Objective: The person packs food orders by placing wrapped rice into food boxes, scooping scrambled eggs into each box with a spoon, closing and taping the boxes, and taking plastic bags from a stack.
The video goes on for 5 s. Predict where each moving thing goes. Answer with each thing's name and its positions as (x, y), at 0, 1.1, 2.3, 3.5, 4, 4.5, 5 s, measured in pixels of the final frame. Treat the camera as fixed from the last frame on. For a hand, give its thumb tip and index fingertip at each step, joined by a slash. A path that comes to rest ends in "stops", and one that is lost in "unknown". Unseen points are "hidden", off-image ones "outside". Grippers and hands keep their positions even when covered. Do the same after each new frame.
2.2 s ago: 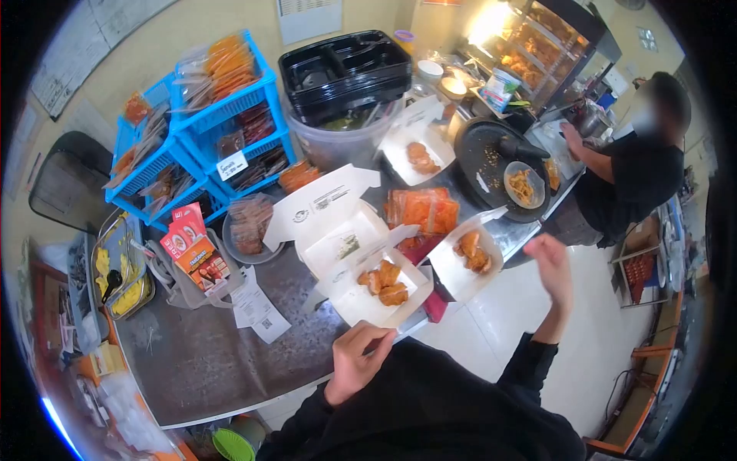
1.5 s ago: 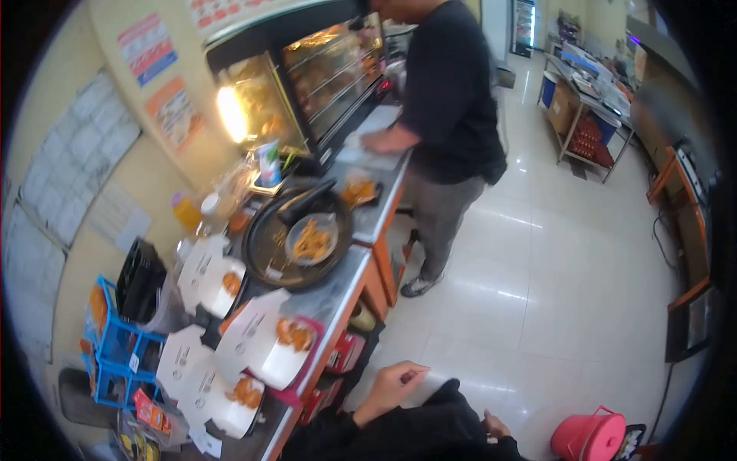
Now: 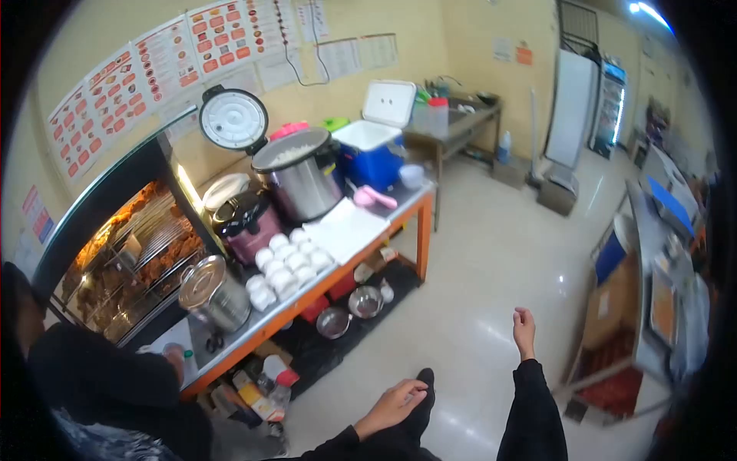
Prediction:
blue cooler lid: (389, 104) (396, 92) (332, 107) stops
round pink lid: (289, 129) (289, 129) (297, 102) (312, 113) stops
paper-wrapped rice ball: hidden hidden (301, 115) (342, 116) (347, 118) stops
left hand: (423, 394)/(424, 386) (411, 102)/(404, 96) (328, 104)/(322, 105) (344, 112)/(336, 119) (299, 132)/(295, 137) (308, 160)/(294, 168) (302, 152)/(292, 158)
right hand: (516, 315)/(515, 314) (408, 91)/(401, 90) (294, 96)/(290, 98) (308, 111)/(305, 112) (307, 112)/(305, 113) (310, 113)/(306, 116) (306, 107)/(303, 113)

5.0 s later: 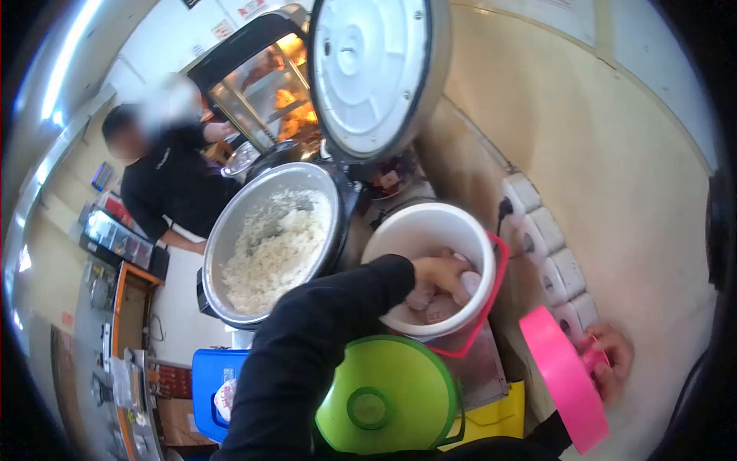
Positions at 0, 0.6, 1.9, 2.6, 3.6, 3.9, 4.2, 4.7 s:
round pink lid: (564, 378) (579, 365) (572, 367) (572, 358) (399, 275) stops
paper-wrapped rice ball: (226, 398) (226, 398) (226, 398) (226, 398) (226, 398) (226, 402) (175, 399) (198, 389)
paper-wrapped rice ball: hidden (160, 378) (207, 391) (207, 391) (207, 391) (207, 391) (207, 391) (213, 387)
paper-wrapped rice ball: hidden (171, 318) (200, 364) (200, 364) (200, 364) (196, 368) (193, 369) (172, 321)
paper-wrapped rice ball: hidden hidden hidden hidden (168, 347) (170, 354) (168, 355) (158, 309)
left hand: (461, 305)/(479, 275) (159, 411)/(170, 349) (425, 317)/(463, 304) (410, 287)/(439, 259) (178, 364)/(166, 332) (177, 369)/(167, 345) (190, 388)/(164, 357) (150, 319)/(165, 298)
right hand: (601, 369)/(595, 347) (594, 341)/(596, 332) (588, 356)/(600, 344) (599, 335)/(595, 324) (211, 420)/(190, 377) (220, 414)/(207, 390) (167, 401)/(158, 398) (200, 388)/(176, 378)

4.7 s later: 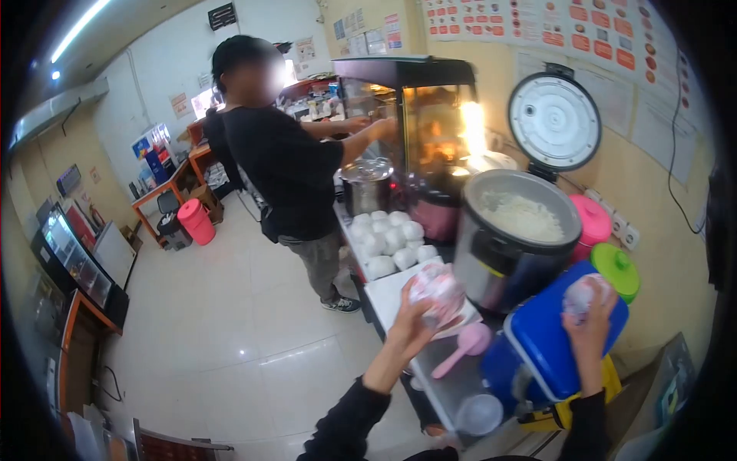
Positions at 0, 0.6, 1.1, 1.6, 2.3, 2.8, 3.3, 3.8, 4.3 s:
paper-wrapped rice ball: (590, 295) (321, 213) (160, 172) (249, 160) (294, 117) (304, 114) (338, 118) stops
paper-wrapped rice ball: (576, 307) (342, 244) (149, 184) (252, 173) (299, 126) (307, 127) stops
paper-wrapped rice ball: (443, 307) (205, 252) (186, 228) (211, 183) (263, 143) (294, 115) (301, 118) (308, 122) (308, 122)
paper-wrapped rice ball: (433, 286) (204, 242) (181, 226) (212, 182) (264, 143) (293, 114) (311, 121) (316, 105) hidden
left hand: (430, 302)/(425, 274) (188, 241)/(195, 234) (172, 222)/(174, 225) (204, 173)/(208, 175) (258, 134)/(261, 137) (290, 109)/(292, 109) (308, 118)/(310, 114) (312, 100)/(315, 96) (319, 117)/(321, 118)
right hand: (572, 316)/(593, 280) (293, 215)/(325, 214) (152, 179)/(164, 169) (239, 159)/(252, 157) (288, 118)/(294, 114) (299, 115)/(301, 110) (333, 118)/(337, 114) (316, 101)/(319, 101) (310, 110)/(312, 108)

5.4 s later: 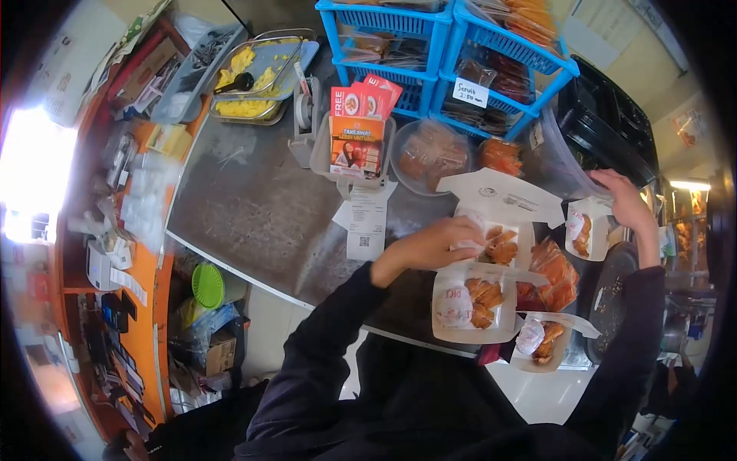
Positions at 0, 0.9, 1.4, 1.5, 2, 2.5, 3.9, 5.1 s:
white takeaway box with chicken: (474, 300) (474, 300) (474, 300) (474, 300) (474, 300) (474, 300) (480, 306) (486, 315)
green sauce packet: hidden hidden (536, 275) (500, 298) (455, 295) (464, 282) stops
green sauce packet: hidden (599, 172) (612, 218) (598, 205) (584, 245) stops
green sauce packet: hidden (623, 187) (638, 240) (621, 224) (594, 364) (534, 323) stops
dark red sauce packet: hidden hidden hidden hidden hidden hidden outside (607, 224)
left hand: (472, 258)/(483, 249) (529, 287)/(546, 273) (579, 285)/(579, 281) (544, 308)/(544, 304) (481, 302)/(482, 298) (479, 310)/(483, 298) (452, 304)/(470, 266) (454, 322)/(470, 299)
right hand: (615, 198)/(593, 175) (652, 206)/(651, 198) (652, 252)/(649, 249) (637, 237)/(636, 232) (615, 366)/(614, 360) (587, 347)/(592, 338) outside (627, 225)/(622, 211)

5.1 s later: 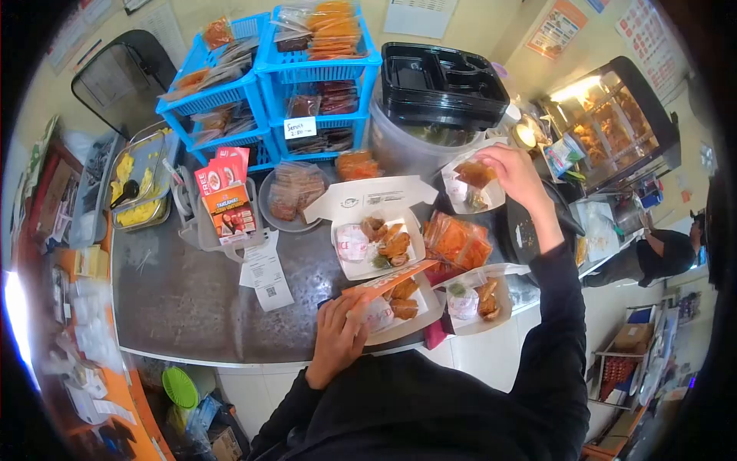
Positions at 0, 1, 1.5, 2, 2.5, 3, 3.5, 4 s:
white takeaway box with chicken: (400, 305) (395, 301) (389, 307) (376, 306) (369, 306) (383, 304) (271, 349) (126, 293)
paper-wrapped rice ball: (378, 313) (378, 313) (378, 313) (378, 313) (378, 313) (372, 313) (269, 361) (139, 310)
dark red sauce packet: (473, 173) (458, 171) hidden hidden hidden hidden hidden hidden
dark red sauce packet: hidden hidden (289, 29) (289, 28) (392, 320) (367, 295) (252, 341) (120, 299)
left hand: (366, 325)/(364, 301) (361, 319)/(359, 294) (360, 323)/(359, 295) (354, 316)/(356, 289) (335, 292)/(336, 267) (354, 313)/(345, 311) (236, 375)/(242, 376) (127, 323)/(133, 330)
right hand: (492, 163)/(479, 154) (500, 251)/(489, 240) (299, 39)/(293, 35) (285, 1)/outside (436, 303)/(398, 306) (411, 314)/(407, 310) (385, 289)/(386, 282) (422, 239)/(429, 220)

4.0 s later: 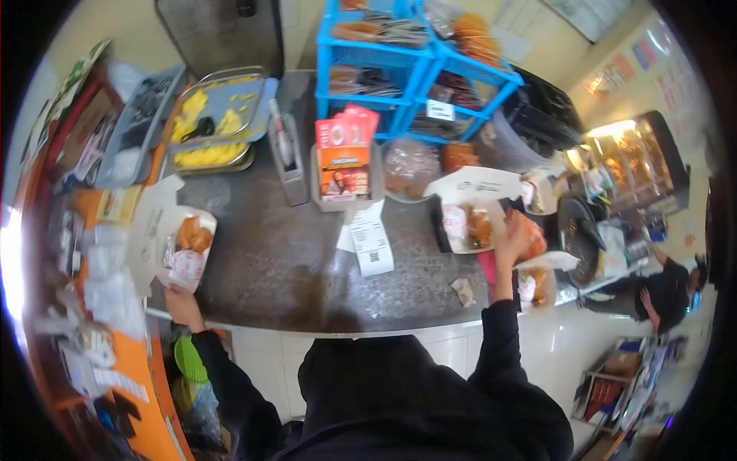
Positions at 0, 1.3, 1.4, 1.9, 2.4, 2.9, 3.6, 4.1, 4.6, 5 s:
white takeaway box with chicken: (179, 244) (174, 222) stops
white takeaway box with chicken: (472, 219) (262, 292) (237, 277) (219, 250) (213, 251) stops
white takeaway box with chicken: (537, 285) (537, 285) (537, 285) (537, 285) (536, 284) (425, 303) (269, 262) stops
white takeaway box with chicken: (541, 190) (541, 190) (541, 190) (541, 190) (541, 190) (541, 190) (541, 190) (534, 190) (560, 212) (548, 277)
paper-wrapped rice ball: (527, 191) (527, 191) (527, 191) (527, 191) (527, 191) (527, 191) (527, 191) (521, 193) (545, 215) (529, 272)
paper-wrapped rice ball: (526, 287) (526, 287) (526, 287) (526, 287) (526, 287) (414, 306) (276, 284) stops
paper-wrapped rice ball: (185, 267) (176, 254) (176, 254) hidden hidden hidden hidden hidden hidden hidden
paper-wrapped rice ball: (455, 222) (255, 315) (235, 298) (221, 277) stops
green sauce packet: (539, 205) (539, 205) (539, 205) (539, 205) (539, 205) hidden hidden (535, 204) (555, 226) (542, 290)
green sauce packet: (528, 273) (528, 273) (528, 273) (528, 273) (522, 274) (386, 301) hidden hidden hidden hidden
dark red sauce packet: hidden hidden hidden hidden hidden hidden hidden (517, 179) (545, 204) (534, 258)
left hand: (171, 281)/(174, 291) (247, 334)/(226, 320) (231, 317)/(213, 307) (214, 299)/(215, 301) (518, 291)/(507, 294) (380, 336)/(376, 336) (429, 257)/(425, 271) (525, 195)/(515, 199) (536, 211)/(528, 211) (511, 272)/(504, 272)
right hand: (508, 227)/(515, 213) (298, 266)/(289, 253) (268, 246)/(261, 234) (402, 257)/(411, 242) (551, 291)/(554, 277) (473, 285)/(469, 255) (560, 221)/(564, 214) (545, 196)/(551, 187) (572, 228)/(576, 233) (558, 310)/(575, 290)

